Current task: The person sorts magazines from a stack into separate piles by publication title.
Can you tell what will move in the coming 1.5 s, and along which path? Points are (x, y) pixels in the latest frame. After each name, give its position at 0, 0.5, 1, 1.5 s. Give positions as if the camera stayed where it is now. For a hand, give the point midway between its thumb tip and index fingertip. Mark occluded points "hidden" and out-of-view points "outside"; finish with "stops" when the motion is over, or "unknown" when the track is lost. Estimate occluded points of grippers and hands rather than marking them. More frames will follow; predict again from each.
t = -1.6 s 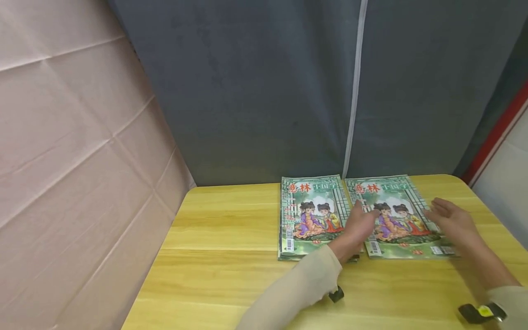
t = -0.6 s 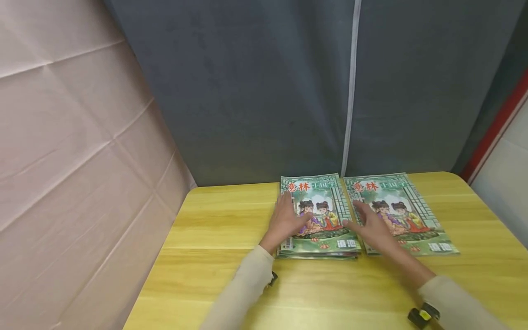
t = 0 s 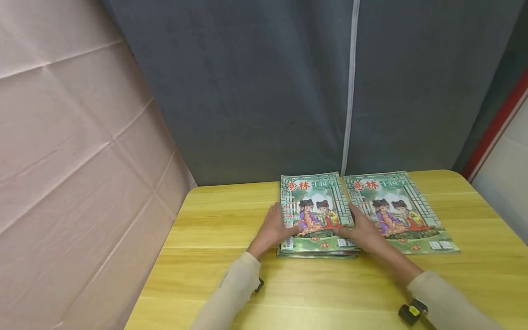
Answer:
green illustrated magazine: (316, 211) (315, 211) (321, 210) (335, 202)
left hand: (290, 215) (290, 213) (293, 202) (304, 195)
right hand: (344, 216) (343, 217) (346, 215) (370, 208)

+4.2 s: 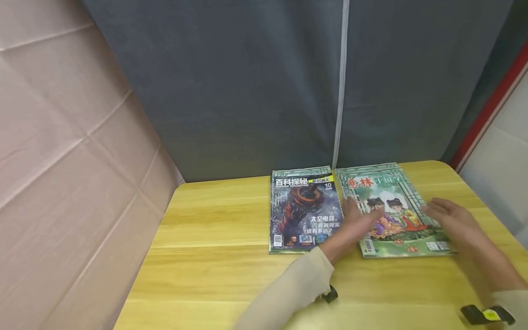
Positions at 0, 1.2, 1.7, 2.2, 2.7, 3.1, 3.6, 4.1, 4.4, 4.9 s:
dark science magazine: (306, 211) (306, 211) (307, 211) (307, 211) (307, 211) (311, 210) (302, 200) (268, 203) (254, 205) (237, 210)
left hand: (366, 203) (281, 211) (283, 217) (285, 214) (282, 207) (284, 206) (272, 196) (239, 200) (225, 202) (211, 206)
right hand: (433, 201) (338, 211) (335, 217) unknown

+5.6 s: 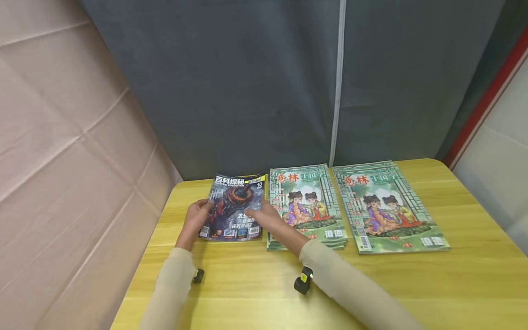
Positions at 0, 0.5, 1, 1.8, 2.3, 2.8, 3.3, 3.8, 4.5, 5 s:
green illustrated magazine: (305, 203) (305, 203) (305, 203) (305, 203) (306, 204) (307, 204) (309, 203) (319, 202) (377, 212) (394, 218)
left hand: (209, 203) (211, 201) (225, 197) (278, 203) (279, 200) (275, 193) (282, 196) (285, 196) (337, 205) (358, 204)
right hand: (253, 205) (253, 202) (259, 196) (329, 195) (330, 204) (332, 203) (336, 201) (351, 190) (410, 196) (424, 199)

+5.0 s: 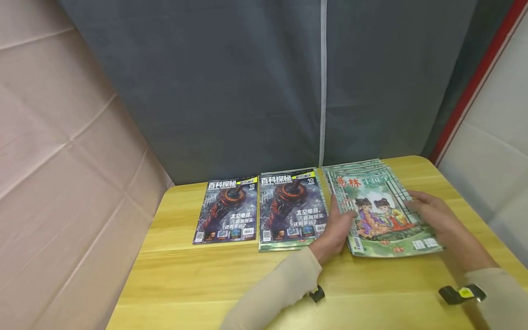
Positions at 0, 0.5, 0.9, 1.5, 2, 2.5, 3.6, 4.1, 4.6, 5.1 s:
left hand: (346, 203) (351, 200) (353, 203) (351, 204) (341, 201) (293, 195) (268, 219) (273, 213) (272, 207) (257, 212)
right hand: (410, 196) (414, 192) (416, 193) (414, 194) (393, 192) (343, 196) (321, 211) (322, 210) (323, 209) (319, 204)

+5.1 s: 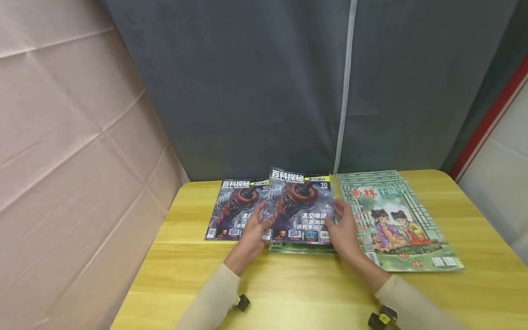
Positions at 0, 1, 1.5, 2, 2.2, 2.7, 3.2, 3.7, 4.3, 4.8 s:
dark science magazine: (299, 207) (238, 218) stops
green illustrated magazine: (304, 248) (304, 248) (304, 248) (304, 248) (304, 248) (304, 248) (304, 248) (306, 211) (307, 211) (309, 207)
left hand: (269, 213) (209, 223) (208, 220) (209, 224) (209, 222) (233, 209) (277, 215) (281, 211) (277, 206) (276, 205)
right hand: (332, 210) (264, 221) (258, 220) (257, 220) (260, 218) (304, 203) (331, 208) (331, 213) (336, 208) (342, 204)

